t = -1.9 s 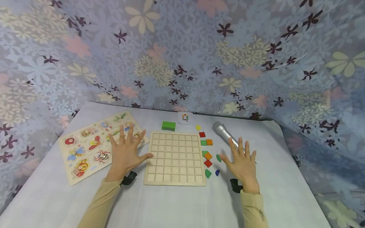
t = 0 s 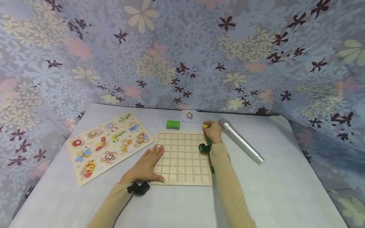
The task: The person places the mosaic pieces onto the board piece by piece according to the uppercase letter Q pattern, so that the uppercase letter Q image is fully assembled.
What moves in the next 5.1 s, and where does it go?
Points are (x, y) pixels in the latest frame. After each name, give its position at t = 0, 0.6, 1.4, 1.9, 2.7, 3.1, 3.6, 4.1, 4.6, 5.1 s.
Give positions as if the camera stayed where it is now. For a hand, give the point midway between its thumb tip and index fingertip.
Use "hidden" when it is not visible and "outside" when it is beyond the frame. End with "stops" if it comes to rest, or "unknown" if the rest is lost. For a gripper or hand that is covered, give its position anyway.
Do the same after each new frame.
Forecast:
yellow quarter-circle mosaic piece: (205, 126) (189, 133) (173, 142) stops
yellow quarter-circle mosaic piece: hidden hidden hidden hidden (217, 139) (206, 138) (187, 141) stops
orange square mosaic piece: (212, 141) (212, 141) (212, 141) (212, 141) (212, 141) (212, 141) (212, 141) (211, 140) (210, 140) (201, 136)
right hand: (208, 125) (195, 129) (179, 140) (221, 135) (219, 137) (211, 134) (192, 139) (204, 134) (213, 137) (202, 136)

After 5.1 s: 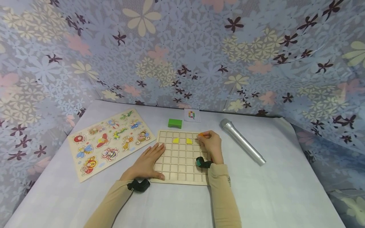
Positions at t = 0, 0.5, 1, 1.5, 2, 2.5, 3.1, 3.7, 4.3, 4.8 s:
orange square mosaic piece: (203, 135) (175, 144) stops
orange square mosaic piece: (215, 154) (215, 154) (215, 154) (215, 154) (215, 154) (214, 146) (195, 140) (175, 152) stops
right hand: (203, 135) (179, 142) (178, 145) (204, 136) (222, 147) (217, 145) (199, 140) (180, 150) (195, 138) (214, 135)

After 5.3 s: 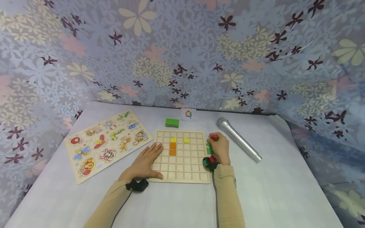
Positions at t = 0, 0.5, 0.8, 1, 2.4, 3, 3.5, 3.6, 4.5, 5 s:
red square mosaic piece: (214, 137) (192, 135) (184, 135) (182, 136) (179, 140) stops
red square mosaic piece: (212, 159) (212, 159) (212, 159) (212, 159) (212, 159) (212, 158) (211, 155) (212, 151) (179, 160) (179, 160)
right hand: (213, 136) (197, 133) (189, 133) (187, 133) (226, 155) (214, 158) (216, 150) (216, 147) (183, 157) (200, 141)

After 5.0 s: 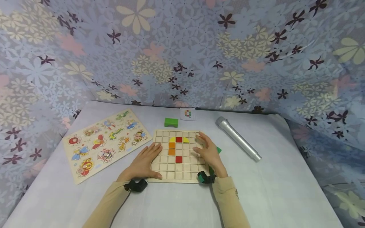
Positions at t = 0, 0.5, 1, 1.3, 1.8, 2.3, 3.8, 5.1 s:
light green square mosaic piece: (209, 144) (209, 144) (213, 147) (214, 145) (213, 146) (206, 145) (186, 147) (186, 146)
right hand: (200, 141) (213, 145) (214, 145) (216, 142) (219, 143) (213, 143) (193, 142) (215, 150)

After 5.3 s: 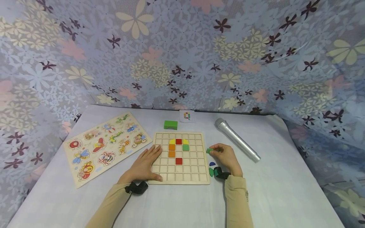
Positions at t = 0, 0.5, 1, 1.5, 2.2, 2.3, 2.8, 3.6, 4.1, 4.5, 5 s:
light green square mosaic piece: (209, 150) (205, 147) (192, 153) (186, 155) stops
dark green quarter-circle mosaic piece: (222, 151) (222, 151) (222, 151) (222, 151) (221, 151) (221, 151) (213, 148) (179, 155) (172, 161) stops
right hand: (214, 150) (212, 147) (198, 149) (190, 152) (226, 149) (226, 149) (218, 147) (184, 154) (176, 160) stops

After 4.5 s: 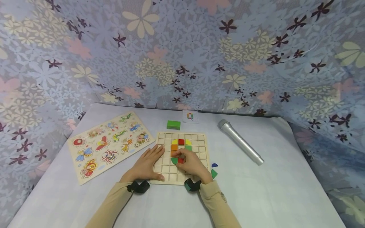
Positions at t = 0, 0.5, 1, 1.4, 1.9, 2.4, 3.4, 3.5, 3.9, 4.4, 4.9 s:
dark green quarter-circle mosaic piece: (214, 174) (214, 174) (214, 174) (214, 174) (214, 162) (218, 154) (224, 152) (225, 153) (211, 156) (191, 162) (191, 162)
blue semicircle mosaic piece: (214, 165) (214, 165) (214, 165) (214, 165) (212, 159) (212, 153) stops
right hand: (179, 160) (179, 159) (200, 151) (227, 165) (216, 162) (218, 152) (224, 152) (223, 152) (215, 152) (195, 157) (195, 156)

